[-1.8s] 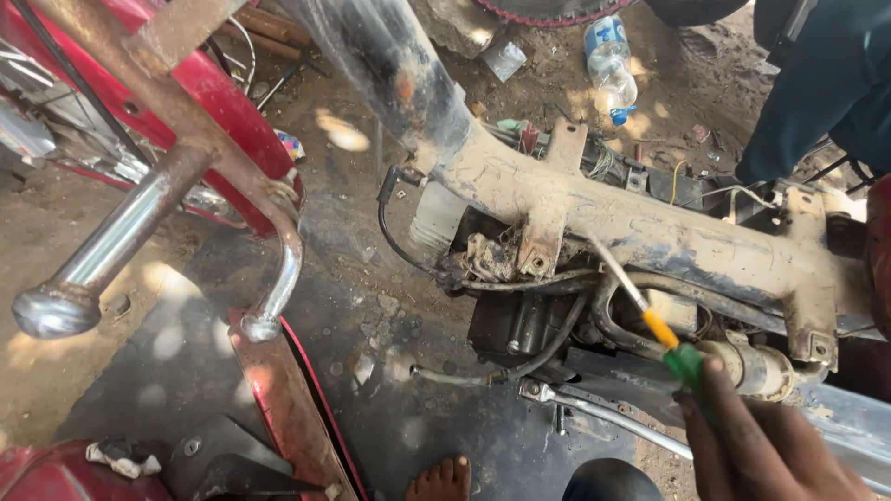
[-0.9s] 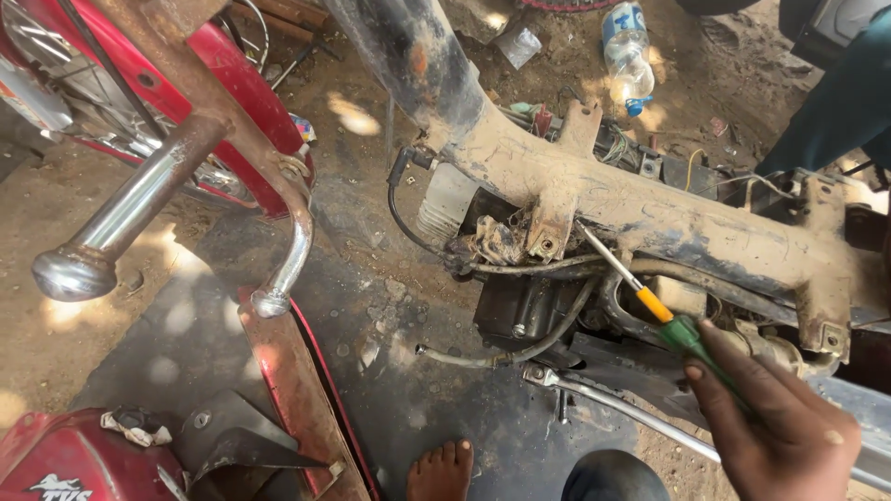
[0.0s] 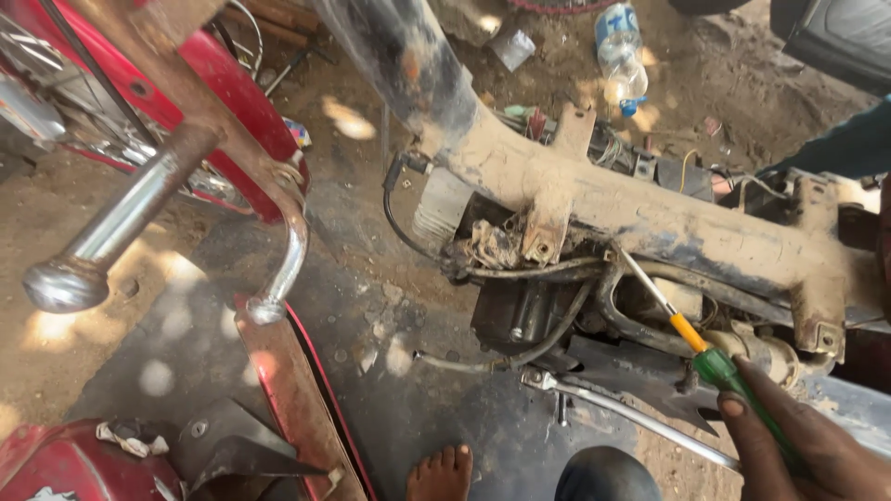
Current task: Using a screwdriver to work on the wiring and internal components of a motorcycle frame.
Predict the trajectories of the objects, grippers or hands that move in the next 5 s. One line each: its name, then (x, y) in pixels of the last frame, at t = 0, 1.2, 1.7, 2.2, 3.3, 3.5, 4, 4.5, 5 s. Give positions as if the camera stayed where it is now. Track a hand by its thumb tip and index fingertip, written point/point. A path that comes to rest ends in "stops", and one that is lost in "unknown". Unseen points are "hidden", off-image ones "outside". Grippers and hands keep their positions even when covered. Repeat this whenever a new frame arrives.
screwdriver with green and orange handle: (696, 344) hidden hidden (602, 298) (691, 338) (656, 285) (683, 217) (650, 237) (661, 255)

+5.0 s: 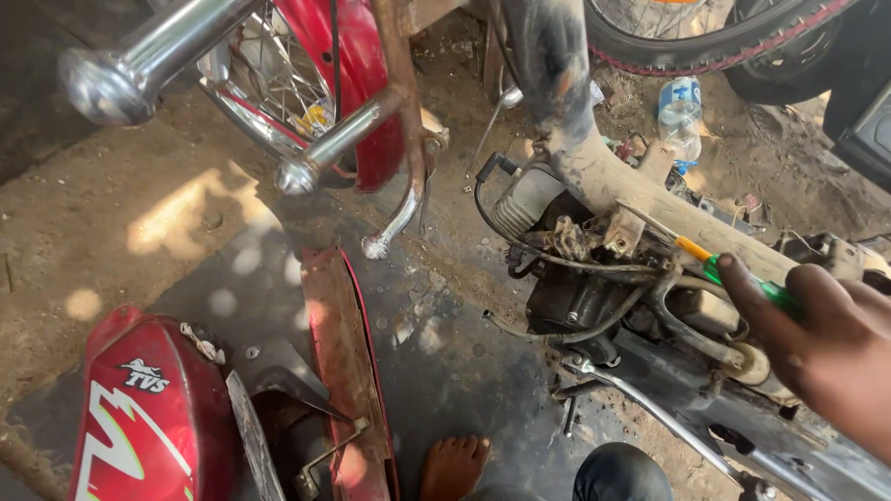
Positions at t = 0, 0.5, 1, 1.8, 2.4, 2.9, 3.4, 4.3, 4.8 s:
screwdriver with green and orange handle: (702, 255) (708, 193) (729, 231) (699, 249) (637, 254) (684, 281) (672, 244) (699, 260) (722, 276)
right hand: (756, 317)/(729, 270) (724, 201)/(777, 187) (791, 269)/(775, 249) (722, 274)/(758, 296) (708, 333)/(656, 276) (729, 352)/(695, 299) (704, 320)/(693, 267) (722, 318)/(719, 274) (748, 338)/(738, 288)

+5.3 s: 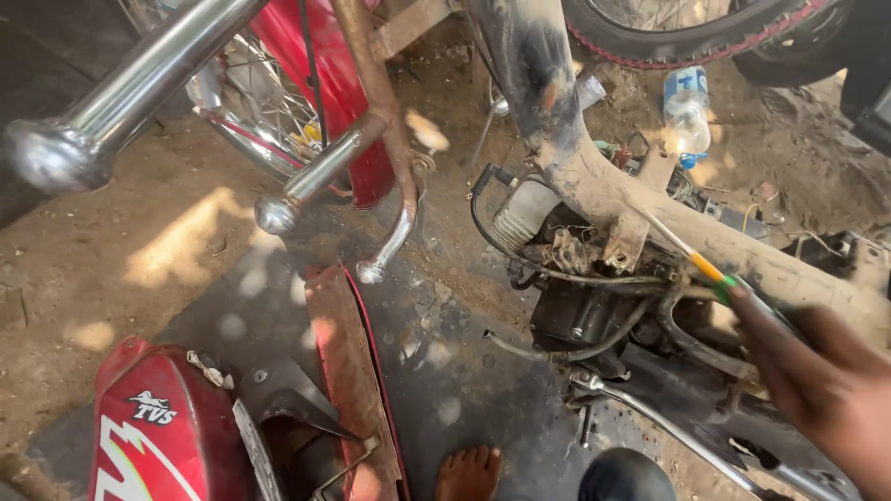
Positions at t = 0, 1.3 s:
screwdriver with green and orange handle: (716, 276) (781, 290)
left hand: (496, 456)/(487, 459) outside

